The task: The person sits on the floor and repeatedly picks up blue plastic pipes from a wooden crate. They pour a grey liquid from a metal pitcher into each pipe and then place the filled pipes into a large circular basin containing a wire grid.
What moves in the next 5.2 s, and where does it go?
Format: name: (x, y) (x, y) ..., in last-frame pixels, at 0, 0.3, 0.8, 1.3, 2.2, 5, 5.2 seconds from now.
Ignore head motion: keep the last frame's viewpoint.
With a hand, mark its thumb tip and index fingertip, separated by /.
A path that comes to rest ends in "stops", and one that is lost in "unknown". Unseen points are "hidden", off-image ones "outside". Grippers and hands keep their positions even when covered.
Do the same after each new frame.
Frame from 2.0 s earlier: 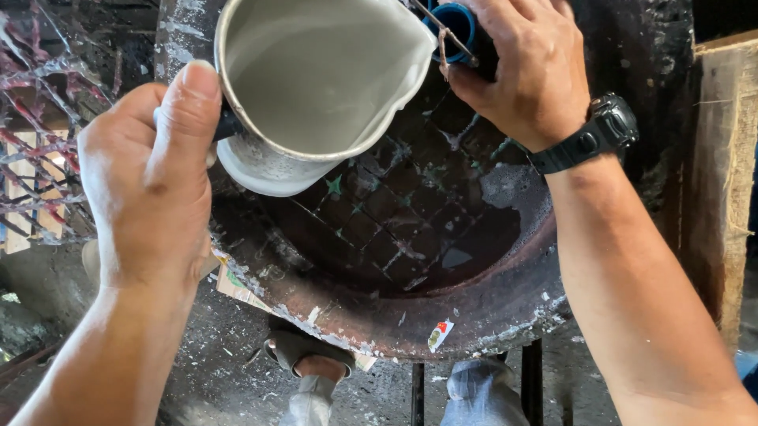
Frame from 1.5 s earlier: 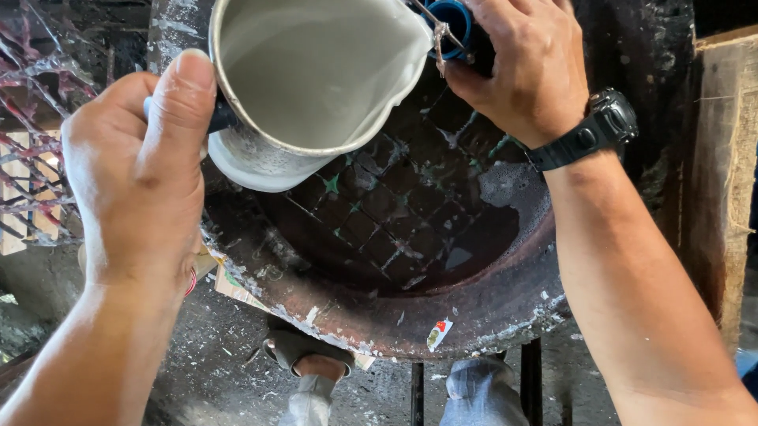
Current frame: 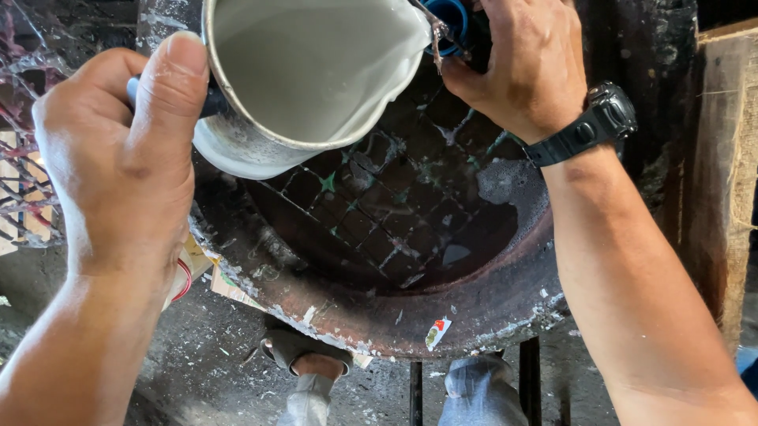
metal pitcher: (298, 71) (296, 71) (303, 72) (303, 75) (265, 106) outside outside
left hand: (194, 40)/(165, 136) (190, 42)/(166, 135) (200, 42)/(169, 135) (199, 44)/(168, 137) (117, 135)/(161, 170) outside outside
right hand: (454, 57)/(475, 7) (452, 59)/(474, 6) (455, 60)/(477, 12) (457, 58)/(472, 8) (453, 51)/(471, 15) (585, 398)/(605, 340) outside/(746, 419)

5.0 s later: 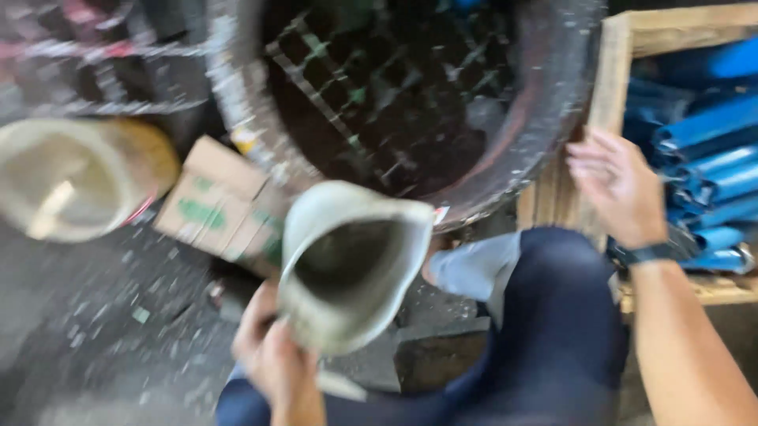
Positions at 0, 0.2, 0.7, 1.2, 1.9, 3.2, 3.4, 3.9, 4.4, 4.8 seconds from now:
metal pitcher: (352, 266) (367, 268) (439, 321) (440, 265) (441, 216) (418, 163) (410, 158) (405, 136) (402, 138) (413, 133)
blue plastic pipe: hidden hidden hidden hidden outside (607, 30) (582, 24) (559, 9) outside (544, 7)
left hand: (285, 320)/(272, 301) (288, 324)/(298, 338) (417, 393)/(396, 354) unknown
right hand: (577, 171)/(589, 133) (625, 190)/(642, 158) outside outside (702, 166)/(705, 126) (615, 32)/(646, 2) (589, 27)/(611, 7) outside outside outside

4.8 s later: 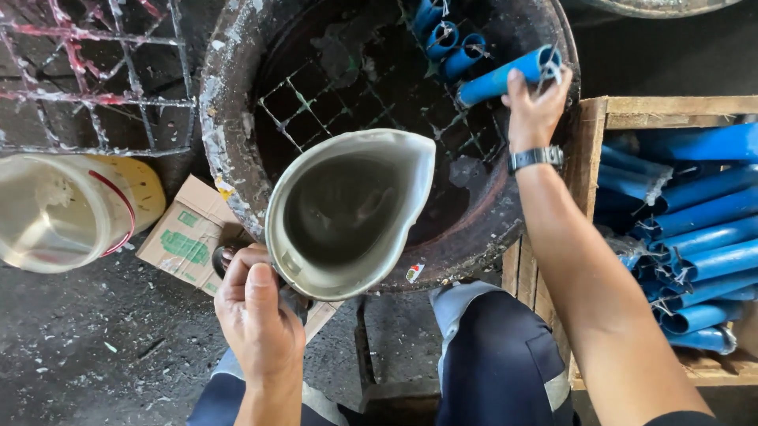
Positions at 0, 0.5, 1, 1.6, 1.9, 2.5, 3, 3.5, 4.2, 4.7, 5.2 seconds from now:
metal pitcher: (348, 214) (348, 213) (341, 212) (340, 213) (337, 213) (339, 215) (338, 211) (333, 210) (357, 197) (384, 201) (369, 208)
blue plastic pipe: (509, 77) (488, 106) (489, 111) (509, 96) (511, 91) (482, 106) (486, 94) (495, 87) (498, 82) (504, 84) (504, 84)
left hand: (259, 267)/(280, 281) (257, 268)/(277, 282) (249, 267)/(270, 281) (249, 268)/(268, 278) (245, 270)/(268, 280) (248, 273)/(269, 279) (248, 266)/(267, 278) (242, 268)/(263, 276) (276, 248)/(292, 255) (315, 234)/(320, 253) (293, 242)/(306, 258)
right hand: (517, 68)/(542, 62) (485, 121)/(501, 88) (482, 130)/(509, 105) (531, 90)/(551, 90) (527, 91)/(559, 91) (480, 119)/(504, 100) (484, 101)/(498, 81) (493, 82)/(511, 85) (489, 81)/(508, 78) (498, 81)/(511, 69) (498, 84)/(513, 73)

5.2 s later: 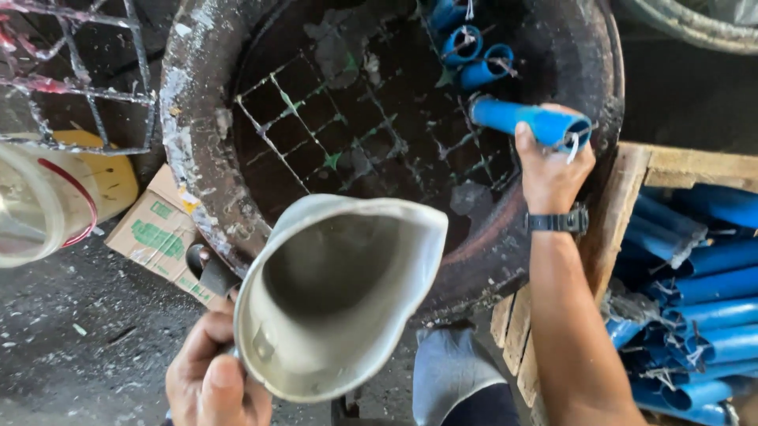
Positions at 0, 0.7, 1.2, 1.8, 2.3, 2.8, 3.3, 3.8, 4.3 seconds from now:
metal pitcher: (336, 296) (310, 287) (308, 281) (322, 276) (434, 207) (476, 122) (475, 111) (478, 106) (485, 97)
blue plastic pipe: (529, 123) (524, 118) (517, 123) (512, 106) (526, 106) (528, 105) (528, 106) (515, 108) (512, 109)
left hand: (217, 368)/(249, 355) (214, 331)/(231, 344) (221, 290)/(240, 295) (232, 341)/(251, 332) (369, 224)/(355, 238) (428, 123)/(397, 159) (438, 111)/(406, 137) (443, 100)/(417, 118) (455, 91)/(428, 103)
right hand: (522, 123)/(543, 111) (515, 121)/(540, 105) (502, 137)/(530, 106) (499, 120)/(523, 89) (512, 123)/(535, 82) (521, 126)/(542, 82) (524, 127)/(541, 84) (508, 126)/(525, 85) (505, 126)/(520, 86)

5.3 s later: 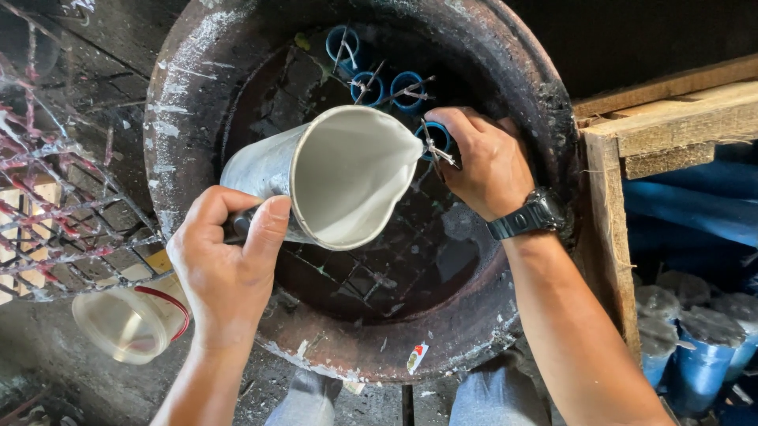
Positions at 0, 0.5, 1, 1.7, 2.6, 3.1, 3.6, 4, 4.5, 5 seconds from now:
metal pitcher: (329, 179) (329, 177) (327, 176) (325, 174) (311, 199) (226, 394) outside outside outside outside
left hand: (280, 195)/(262, 212) (284, 194)/(261, 209) (290, 193)/(260, 206) (291, 191)/(259, 206) (229, 240)/(233, 259) outside outside outside outside outside
right hand: (439, 159)/(427, 115) (437, 157)/(426, 115) (436, 159)/(427, 115) (435, 160)/(425, 118) (468, 156)/(445, 102) (447, 197)/(458, 169) (473, 293)/(474, 306) (448, 317)/(446, 317) outside (326, 393)/(367, 386)

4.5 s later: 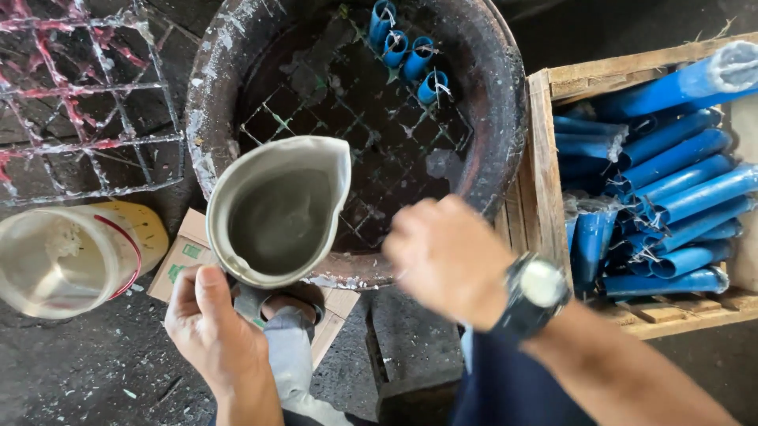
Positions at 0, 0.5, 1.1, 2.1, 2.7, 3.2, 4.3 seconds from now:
metal pitcher: (277, 212) (261, 188) (283, 193) (267, 183) (261, 182) (260, 183) (375, 131)
left hand: (207, 268)/(223, 291) (193, 248)/(210, 284) (205, 245)/(224, 266) (189, 235)/(217, 259) (187, 236)/(213, 254) (184, 236)/(210, 255) (310, 136)/(308, 178)
right hand: (394, 247)/(404, 255) (378, 235)/(408, 230) (393, 203)/(405, 195) (403, 224)/(400, 215) (389, 234)/(399, 230) (397, 234)/(402, 228) (369, 285)/(369, 272)

